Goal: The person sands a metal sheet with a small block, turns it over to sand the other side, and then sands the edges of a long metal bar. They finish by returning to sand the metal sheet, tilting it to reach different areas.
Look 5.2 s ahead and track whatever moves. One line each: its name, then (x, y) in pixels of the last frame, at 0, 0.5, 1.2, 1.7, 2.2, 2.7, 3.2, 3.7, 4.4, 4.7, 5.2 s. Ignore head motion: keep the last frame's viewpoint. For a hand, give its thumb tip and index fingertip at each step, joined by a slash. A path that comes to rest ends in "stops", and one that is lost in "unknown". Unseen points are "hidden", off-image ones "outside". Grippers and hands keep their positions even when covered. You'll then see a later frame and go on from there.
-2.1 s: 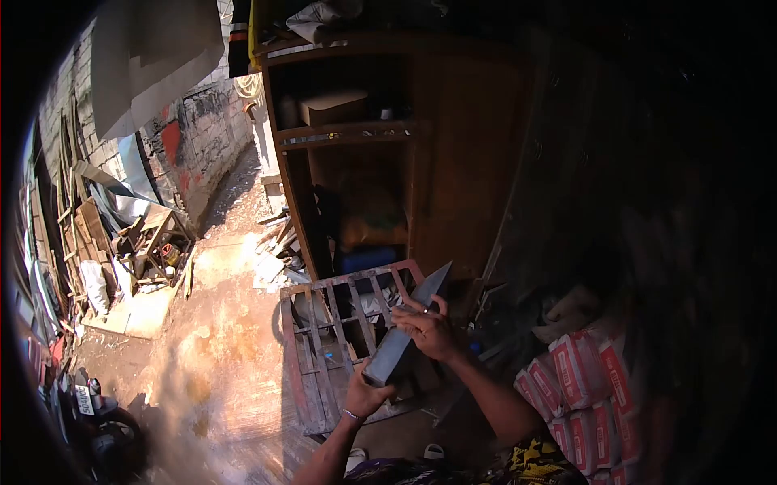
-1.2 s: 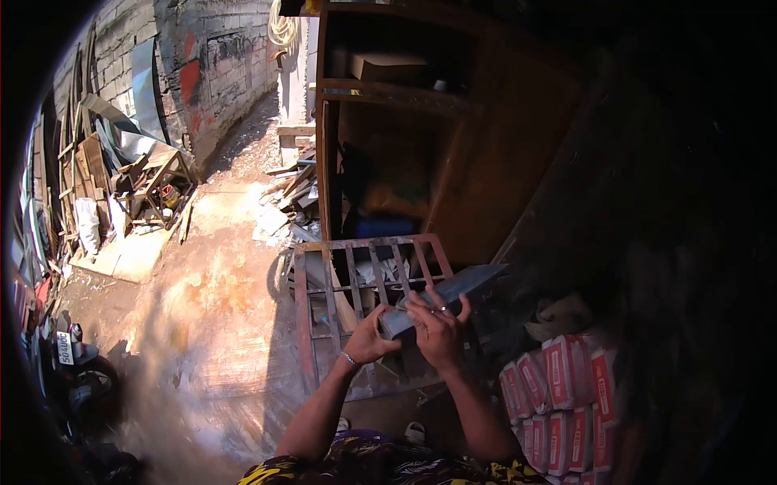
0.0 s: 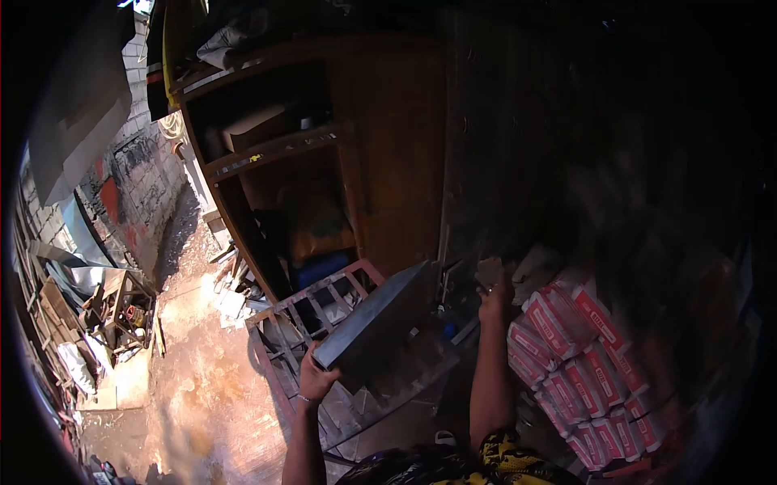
gray metal sheet with folded edge: (380, 320) (384, 324) (401, 326) (385, 325) (392, 324) (382, 336) (387, 315) (388, 330) (389, 329) (384, 335) (389, 329)
small brown sanding block: (488, 270) (446, 287) (423, 265) (419, 263) (415, 261) hidden hidden hidden hidden hidden hidden
left hand: (341, 368)/(331, 348) (371, 376)/(355, 361) (405, 386)/(386, 370) (390, 383)/(371, 368) stops
right hand: (502, 267)/(494, 264) (445, 294)/(441, 287) (409, 290)/(401, 281) (393, 307)/(386, 300) (404, 277)/(398, 272) (387, 320)/(380, 316) (385, 335)/(375, 331) (392, 288)/(385, 282) (396, 289)/(389, 284) (390, 318)/(381, 314) (393, 293)/(387, 289)

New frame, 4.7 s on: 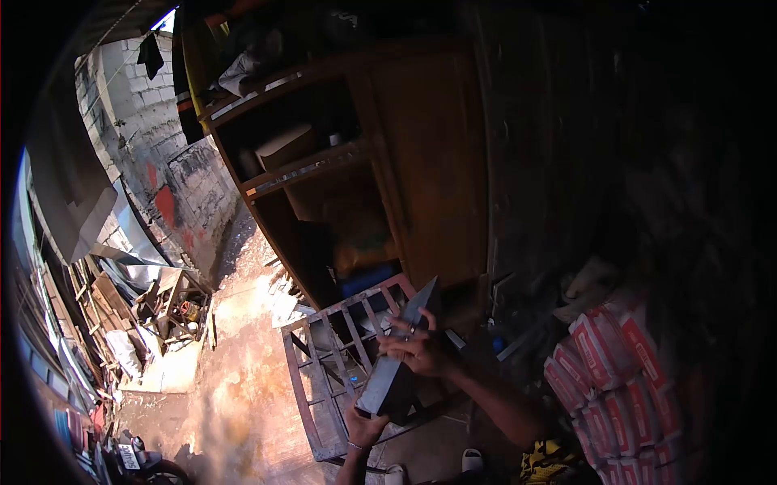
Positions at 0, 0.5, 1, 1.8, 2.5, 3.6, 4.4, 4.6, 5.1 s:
gray metal sheet with folded edge: (395, 361) (399, 356) (404, 347) (393, 381) (393, 375) (380, 368) (379, 375) (384, 367) (387, 365)
small brown sanding block: hidden hidden (475, 256) (481, 370) hidden hidden hidden hidden hidden
left hand: (388, 414)/(376, 395) (390, 413)/(377, 391) (385, 412)/(372, 392) (339, 400)/(348, 393) (331, 411)/(328, 419) (333, 392)/(338, 394) stops
right hand: (394, 349)/(386, 343) (403, 322)/(398, 317) (475, 260)/(468, 257) (485, 375)/(480, 366) (386, 437)/(385, 410) (352, 411)/(346, 389) (359, 345)/(362, 325) (343, 379)/(341, 357) (345, 376)/(348, 352)

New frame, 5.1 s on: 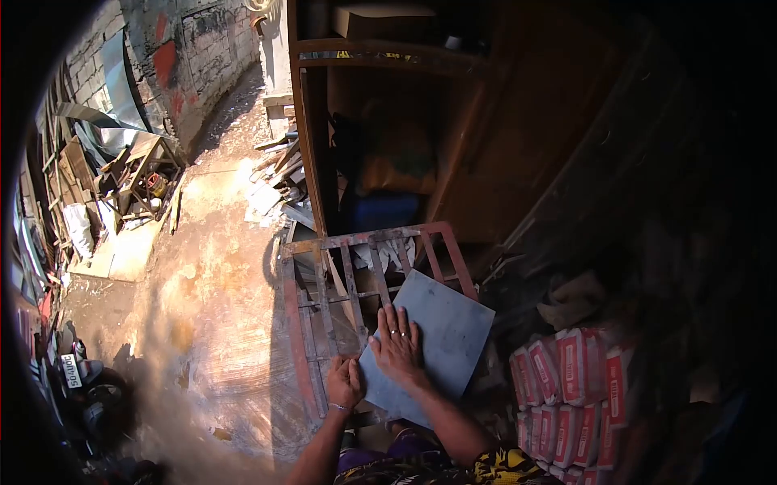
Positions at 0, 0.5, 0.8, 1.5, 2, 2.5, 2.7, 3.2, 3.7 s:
small brown sanding block: hidden hidden hidden hidden hidden hidden hidden (473, 372) (486, 324)
right hand: (374, 342)/(384, 312) (373, 344)/(382, 314) (440, 318)/(455, 295) (459, 342)/(467, 319) (474, 317)/(487, 299) (469, 313)/(481, 295) (473, 313)/(479, 296) (470, 370)/(474, 368) (489, 322)/(487, 327)

